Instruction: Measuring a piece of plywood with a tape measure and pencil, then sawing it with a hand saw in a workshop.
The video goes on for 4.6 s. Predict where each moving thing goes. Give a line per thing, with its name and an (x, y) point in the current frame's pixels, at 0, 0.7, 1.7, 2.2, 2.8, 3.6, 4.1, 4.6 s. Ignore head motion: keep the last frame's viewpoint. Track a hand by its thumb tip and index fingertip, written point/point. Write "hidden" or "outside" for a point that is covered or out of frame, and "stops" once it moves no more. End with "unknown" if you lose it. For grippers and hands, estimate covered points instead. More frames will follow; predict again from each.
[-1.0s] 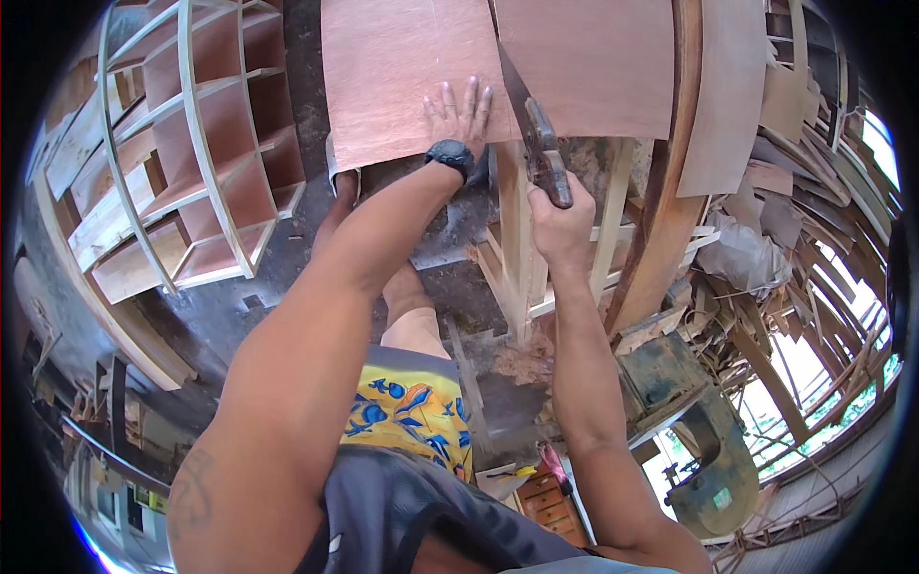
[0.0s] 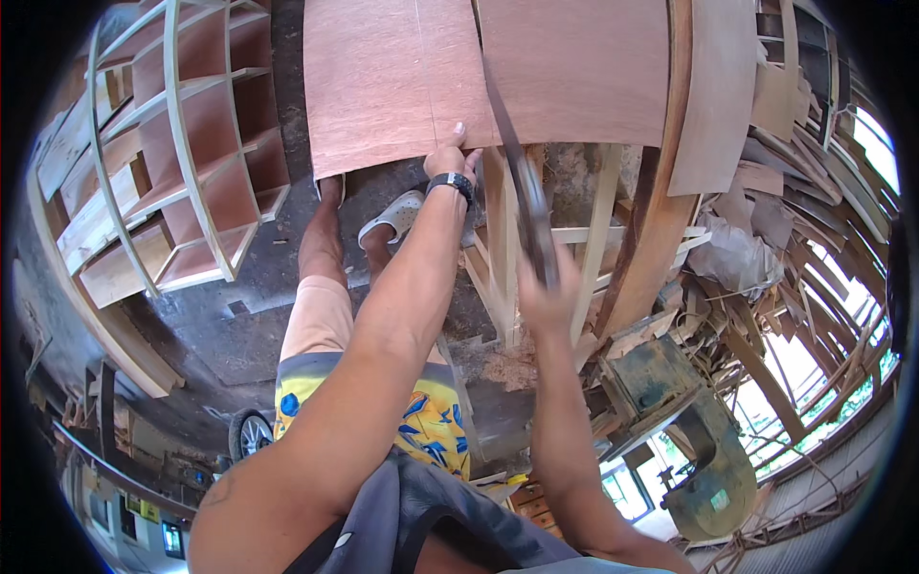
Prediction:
hand saw: (520, 175) (513, 141) (518, 177) (514, 222) (495, 154) (498, 253) (495, 241) (489, 210)
left hand: (459, 124)/(454, 127) (462, 122)/(456, 128) (461, 123)/(453, 123) (455, 136)/(448, 134) (457, 127)/(454, 123) (442, 116)/(440, 114) (445, 121)/(441, 119) (448, 125)/(442, 121)
right hand: (527, 258)/(539, 238) (514, 228)/(523, 209) (513, 243)/(523, 230) (515, 307)/(524, 284) (489, 250)/(508, 220) (498, 346)/(516, 320) (495, 322)/(510, 293) (491, 294)/(504, 270)

